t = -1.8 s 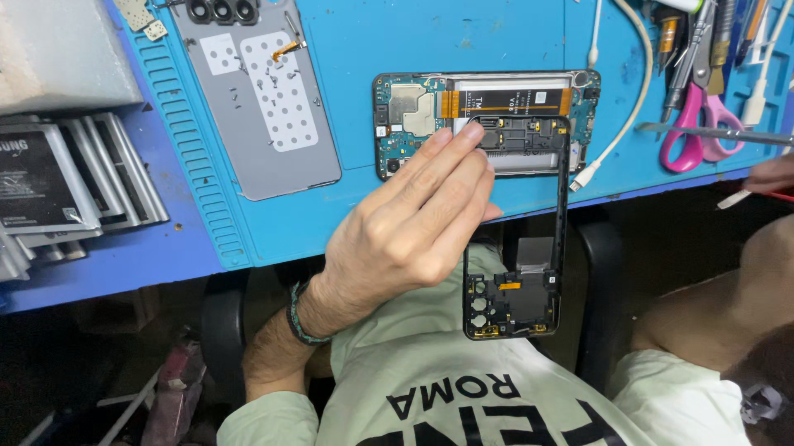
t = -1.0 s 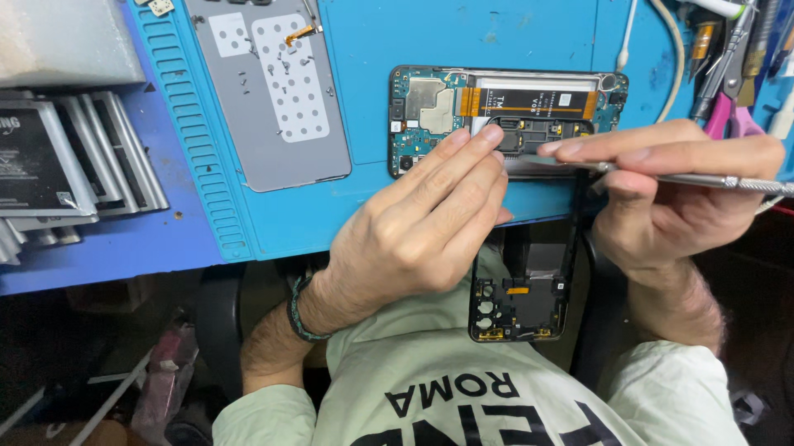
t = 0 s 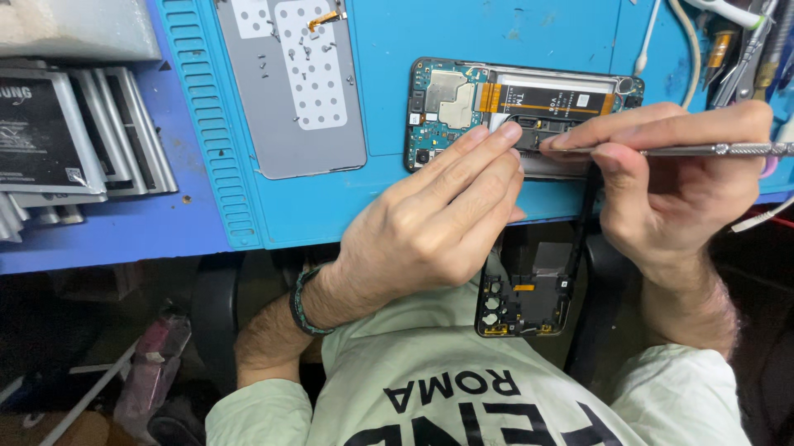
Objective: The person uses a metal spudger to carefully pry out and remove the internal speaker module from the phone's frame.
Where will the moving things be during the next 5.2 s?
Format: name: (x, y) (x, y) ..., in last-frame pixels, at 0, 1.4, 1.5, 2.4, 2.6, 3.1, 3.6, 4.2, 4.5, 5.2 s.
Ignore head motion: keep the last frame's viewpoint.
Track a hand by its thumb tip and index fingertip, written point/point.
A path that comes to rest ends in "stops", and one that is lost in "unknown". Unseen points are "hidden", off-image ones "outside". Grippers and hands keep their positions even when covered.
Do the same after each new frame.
metal spudger: (689, 150) (670, 220) (676, 209) (727, 152) (706, 179) (691, 204) (707, 163) (619, 158) (600, 147) (716, 75)
small speaker module: (530, 139) (529, 147) (527, 146) (531, 145) (530, 146) (530, 147) (531, 147) (532, 149) (560, 134) (612, 106)
right hand: (611, 153)/(627, 150) (581, 190)/(595, 178) (580, 186)/(606, 173) (697, 159)/(675, 168) (635, 171)/(646, 169) (598, 182)/(611, 174) (667, 170)/(617, 163) (548, 154)/(567, 126) (551, 141)/(555, 130) (623, 97)/(635, 97)

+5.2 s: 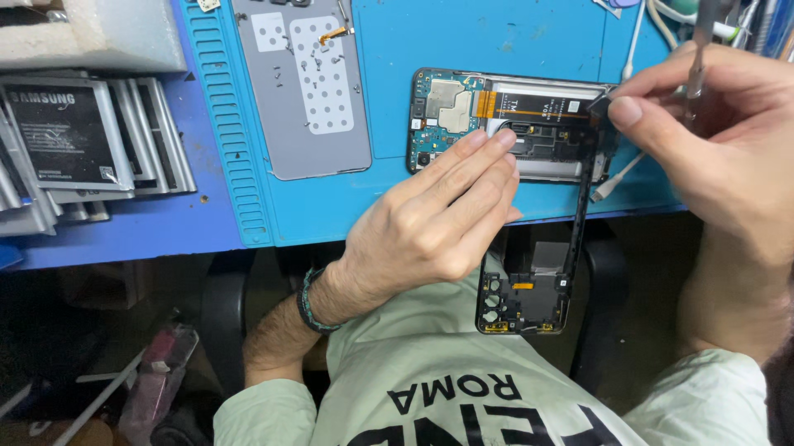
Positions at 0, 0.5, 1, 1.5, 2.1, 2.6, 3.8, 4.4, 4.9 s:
black phone midframe: (537, 229) (536, 228) (526, 233) (522, 233) (531, 232) (420, 237) (370, 129) (392, 145) (376, 157)
metal spudger: (696, 81) (679, 67) (584, 1) outside (637, 105) (645, 140) (604, 139) (668, 103) (663, 94)
small speaker module: (599, 109) (576, 99) (487, 46) (412, 17) (409, 11) stops
left hand: (524, 199)/(516, 182) (524, 201)/(516, 182) (506, 201)/(508, 179) (490, 206)/(504, 181) (524, 199)/(527, 189) (520, 168)/(535, 148) (536, 141)/outside outside/(568, 73) (523, 97)/outside
right hand: (611, 103)/(623, 102) (590, 88)/(603, 88) (504, 36)/(511, 44) (437, 3)/(460, 20) (574, 134)/(588, 105) (574, 175)/(592, 185) (563, 203)/(552, 213) (612, 180)/(570, 204) (599, 176)/(556, 230)

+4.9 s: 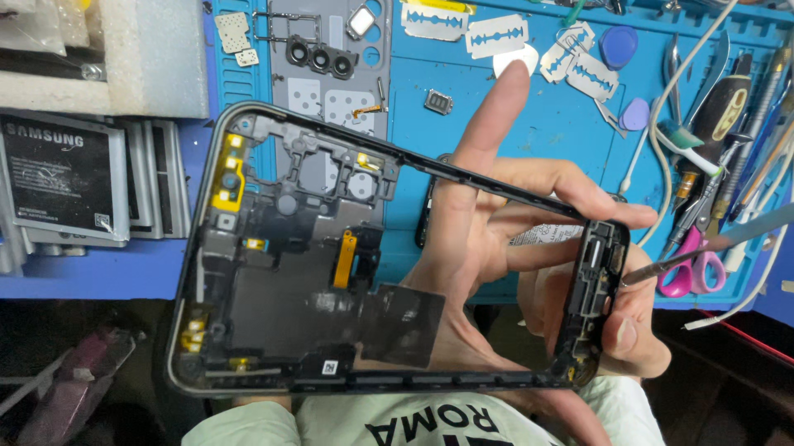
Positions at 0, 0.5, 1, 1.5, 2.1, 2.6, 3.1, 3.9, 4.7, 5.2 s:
black phone midframe: (397, 263) (397, 269) (403, 247) (408, 223) (370, 189) (507, 132) (589, 133) (576, 141) stops
metal spudger: (670, 263) (670, 267) (671, 287) (668, 286) (612, 271) (648, 261) (684, 293) (684, 275) (681, 277) (673, 276)
left hand: (568, 284)/(549, 81) (559, 191)/(588, 139) (593, 374)/(593, 153) (602, 392)/(597, 162) (397, 344)/(556, 102) (458, 221)/(579, 122) (548, 267)/(563, 220) (560, 275)/(532, 284) (562, 280)/(537, 289) (549, 282)/(553, 284)
right hand: (612, 336)/(554, 348) (613, 342)/(554, 349) (587, 337)/(590, 278) (585, 336)/(565, 307) (544, 325)/(532, 292) (582, 286)/(564, 256) (629, 326)/(600, 290) (637, 322)/(601, 300) (634, 319)/(603, 301) (613, 321)/(595, 300)

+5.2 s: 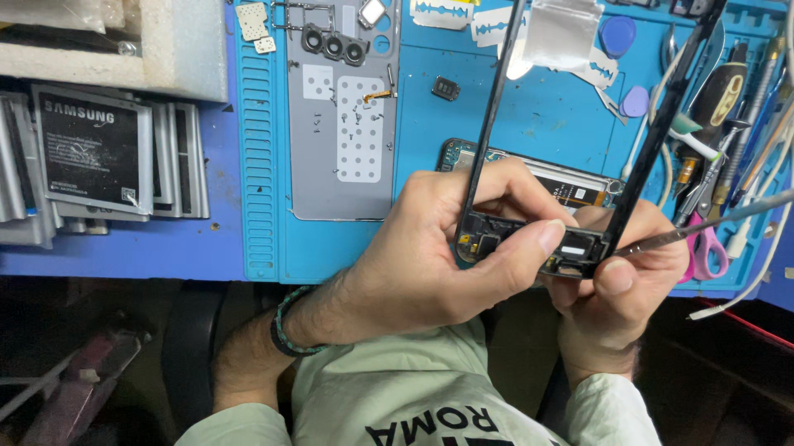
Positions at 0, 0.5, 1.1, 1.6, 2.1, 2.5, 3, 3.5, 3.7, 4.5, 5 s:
black phone midframe: (579, 105) (575, 105) (581, 111) (546, 115) (495, 131) (485, 140) (484, 148) (488, 151) (491, 151) (484, 158) (504, 157)
metal spudger: (672, 235) (664, 234) (671, 253) (669, 214) (627, 223) (622, 363) (585, 369) (580, 370) (584, 367) (624, 359) (601, 370)
left hand: (553, 239)/(556, 243) (552, 251)/(553, 251) (562, 270)/(546, 263) (547, 255)/(559, 240) (449, 118)/(550, 74) (431, 121)/(548, 72) (427, 137)/(551, 78) (427, 139)/(543, 76) (421, 143)/(542, 77) (404, 112)/(556, 70) (411, 127)/(576, 74)
right hand: (615, 277)/(598, 268) (601, 271)/(591, 265) (611, 285)/(602, 276) (624, 265)/(596, 267) (589, 268)/(562, 223) (512, 293)/(559, 272) (523, 296)/(533, 275) (523, 302)/(532, 276) (523, 303)/(534, 280) (538, 306)/(608, 298) (527, 291)/(538, 286)

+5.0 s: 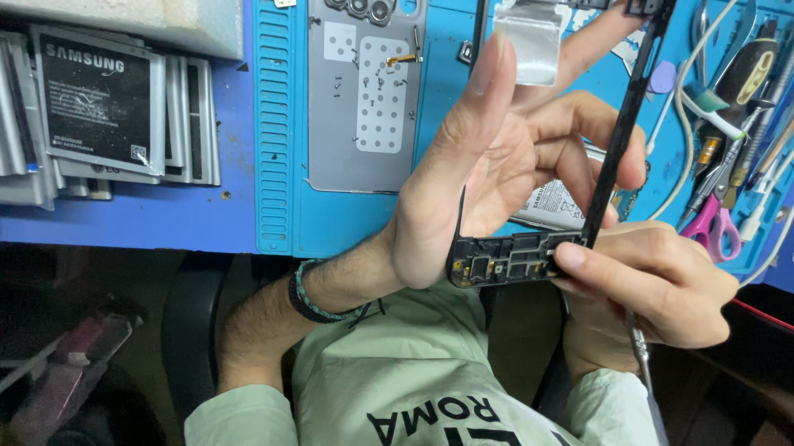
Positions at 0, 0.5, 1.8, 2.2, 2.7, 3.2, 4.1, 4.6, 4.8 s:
black phone midframe: (552, 118) (556, 117) (552, 124) (563, 118) (592, 108) (555, 105) (397, 128) (376, 168) (382, 191)
metal spudger: (638, 341) (613, 339) (665, 345) (654, 337) (637, 306) (625, 285) hidden hidden hidden
white cotton swab: (659, 121) (659, 121) (659, 121) (659, 121) (659, 121) (659, 121) (659, 121) (659, 121) (646, 144)
left hand: (488, 62)/(638, 27) (490, 70)/(649, 36) (476, 51)/(643, 55) (474, 52)/(668, 42) (565, 146)/(602, 193) (595, 141)/(627, 45) (433, 274)/(425, 64) (513, 258)/(447, 76) (508, 250)/(464, 106)
right hand: (559, 264)/(570, 258) (561, 273)/(566, 255) (576, 294)/(592, 283) (563, 282)/(589, 278) (561, 264)/(587, 253) (553, 248)/(580, 240) (709, 149)/(696, 139) (676, 148)/(682, 144) (734, 153)/(752, 143)

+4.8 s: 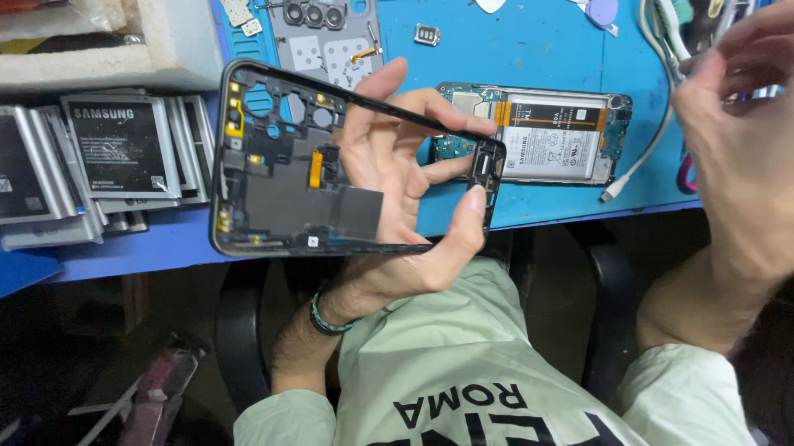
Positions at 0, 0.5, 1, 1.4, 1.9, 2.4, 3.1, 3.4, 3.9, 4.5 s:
black phone midframe: (351, 167) (377, 181) (402, 187) (422, 207) (432, 223) (435, 227) (427, 227) (413, 212) (410, 228) (407, 236)
white cotton swab: (615, 74) (570, 163) (545, 171) (534, 176) (540, 165) (533, 178) (546, 167) (545, 168) (550, 163) (555, 159)
left hand: (478, 198)/(405, 76) (469, 201)/(444, 99) (480, 171)/(457, 94) (489, 189)/(472, 107) (487, 193)/(474, 118) (486, 197)/(482, 119) (484, 203)/(481, 112) (480, 201)/(471, 106) (484, 205)/(475, 114) (484, 200)/(476, 120)
right hand: (709, 64)/(723, 50) (537, 156)/(562, 161) (513, 162)/(533, 166) (503, 164)/(518, 166) (506, 151)/(520, 158) (523, 148)/(511, 162) (502, 143)/(517, 165) (508, 144)/(518, 162) (512, 149)/(521, 165) (499, 167)/(520, 162)

